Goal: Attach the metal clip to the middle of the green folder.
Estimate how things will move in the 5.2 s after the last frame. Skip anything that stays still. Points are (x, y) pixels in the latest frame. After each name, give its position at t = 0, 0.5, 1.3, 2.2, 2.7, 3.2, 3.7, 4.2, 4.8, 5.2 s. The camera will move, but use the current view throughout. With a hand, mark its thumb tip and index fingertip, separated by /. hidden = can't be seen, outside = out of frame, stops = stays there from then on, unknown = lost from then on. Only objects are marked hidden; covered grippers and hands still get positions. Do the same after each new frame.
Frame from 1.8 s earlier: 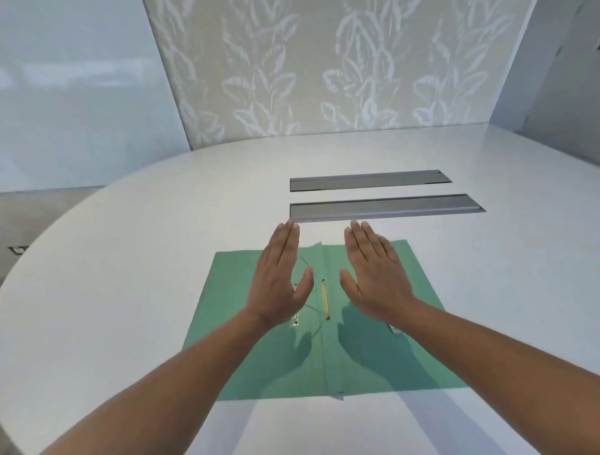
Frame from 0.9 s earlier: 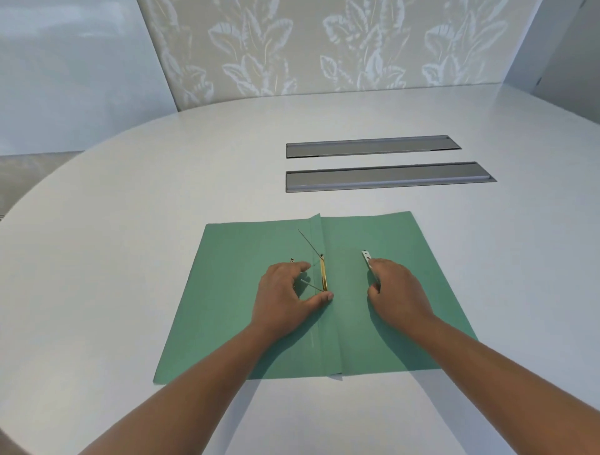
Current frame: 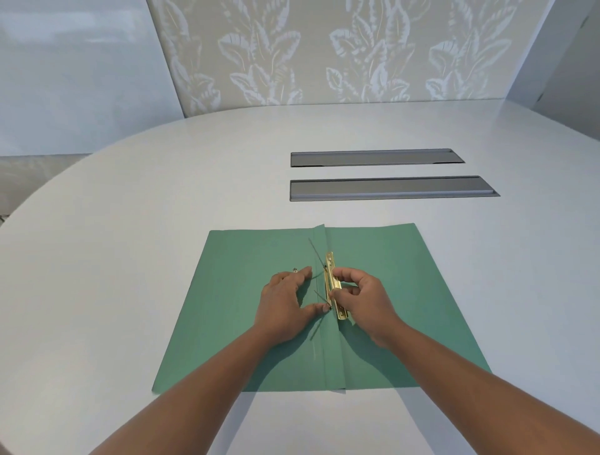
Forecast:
gold metal clip bar: (336, 286) (335, 287) (335, 257) (325, 272) (330, 285) (330, 285) (330, 284) (326, 281) (338, 276) (339, 280)
left hand: (328, 303)/(307, 267) (323, 274)/(317, 246) (323, 263)/(327, 273) (315, 272)/(321, 268) (304, 274)/(307, 248) (307, 288)/(319, 284) (325, 290)/(325, 297) (326, 286)/(329, 305) (339, 283)/(327, 310) (341, 283)/(325, 310)
right hand: (333, 294)/(333, 274) (331, 292)/(331, 274) (337, 265)/(336, 250) (332, 280)/(334, 272) (336, 292)/(339, 287) (335, 292)/(339, 292) (339, 292)/(337, 289) (329, 289)/(330, 275) (344, 273)/(343, 267) (345, 278)/(343, 271)

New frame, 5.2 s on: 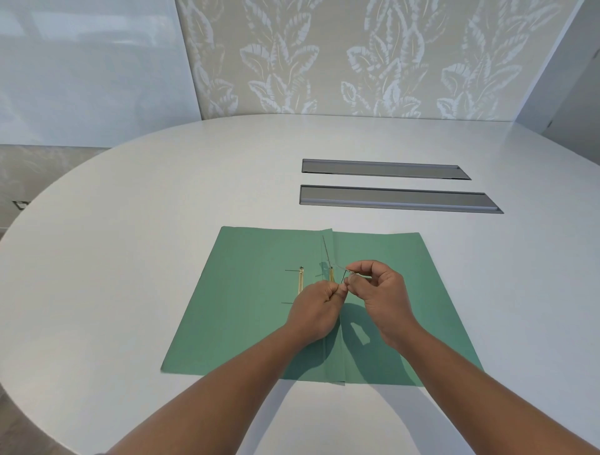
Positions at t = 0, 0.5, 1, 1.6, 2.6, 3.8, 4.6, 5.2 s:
gold metal clip bar: (345, 276) (334, 276) (329, 283) (332, 285) (333, 290) stops
left hand: (345, 282)/(328, 306) (334, 292)/(335, 285) (319, 285)/(325, 273) (325, 288)/(329, 272) (331, 294)/(331, 278) stops
right hand: (350, 278)/(348, 270) (342, 291)/(337, 284) (332, 316)/(327, 307) (334, 312)/(328, 295) (329, 306)/(331, 298) (338, 312)/(340, 320) (342, 318)/(342, 325) (334, 323)/(342, 332)

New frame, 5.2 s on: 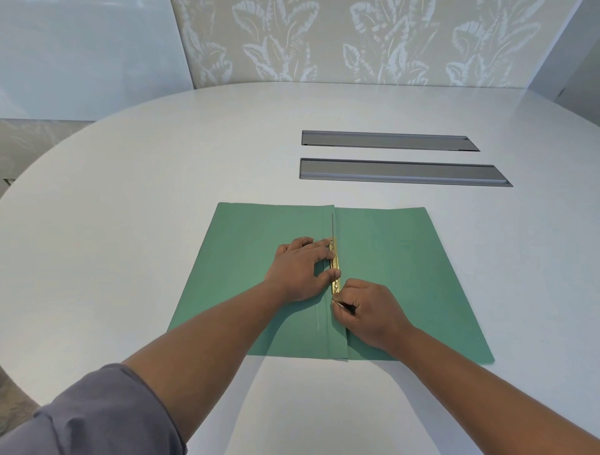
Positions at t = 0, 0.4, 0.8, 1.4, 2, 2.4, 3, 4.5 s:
right hand: (336, 301)/(344, 309) (332, 310)/(344, 315) (330, 309)/(342, 315) (346, 287)/(337, 279) (343, 254)/(338, 245) (333, 243)/(331, 244) (328, 239)/(327, 241) (329, 234)/(330, 235)

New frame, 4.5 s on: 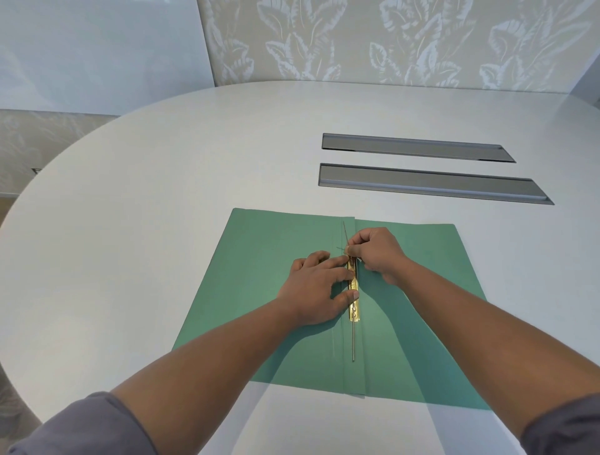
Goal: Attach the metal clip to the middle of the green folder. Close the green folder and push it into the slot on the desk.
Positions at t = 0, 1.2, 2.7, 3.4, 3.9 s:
left hand: (356, 291)/(353, 273) (356, 291)/(352, 271) (350, 294)/(353, 274) (310, 270)/(313, 254) (275, 277)/(232, 259)
right hand: (348, 249)/(349, 250) (359, 259)/(355, 253) (359, 301)/(354, 279) (365, 303)/(360, 286) (374, 310)/(378, 287)

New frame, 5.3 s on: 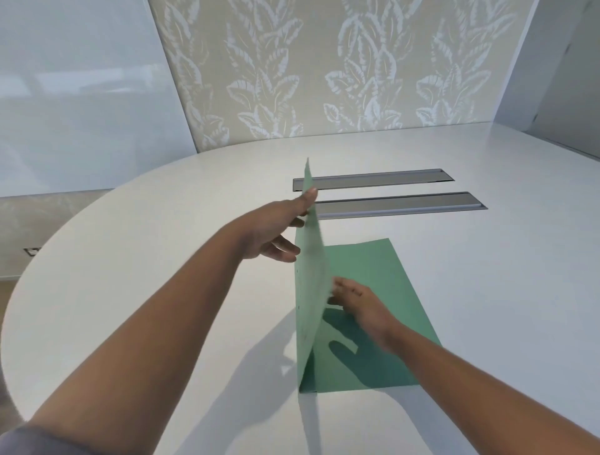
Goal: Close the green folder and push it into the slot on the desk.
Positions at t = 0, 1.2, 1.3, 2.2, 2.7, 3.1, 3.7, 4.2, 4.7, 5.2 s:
green paper folder: (333, 298) (348, 305) (348, 303) (294, 229) (272, 220) (262, 212) (256, 209) stops
left hand: (315, 191)/(311, 217) (296, 284)/(289, 285) (301, 286)/(296, 288) (256, 234)/(254, 231) (236, 252)/(232, 244) (224, 236)/(225, 228) (216, 231)/(219, 229) (238, 224)/(224, 226) stops
right hand: (327, 289)/(319, 285) (371, 306)/(394, 294) (371, 307)/(394, 295) (347, 268)/(343, 256) (313, 249)/(312, 240) (292, 236)/(295, 227) (284, 226)/(294, 232) (274, 236)/(285, 226) stops

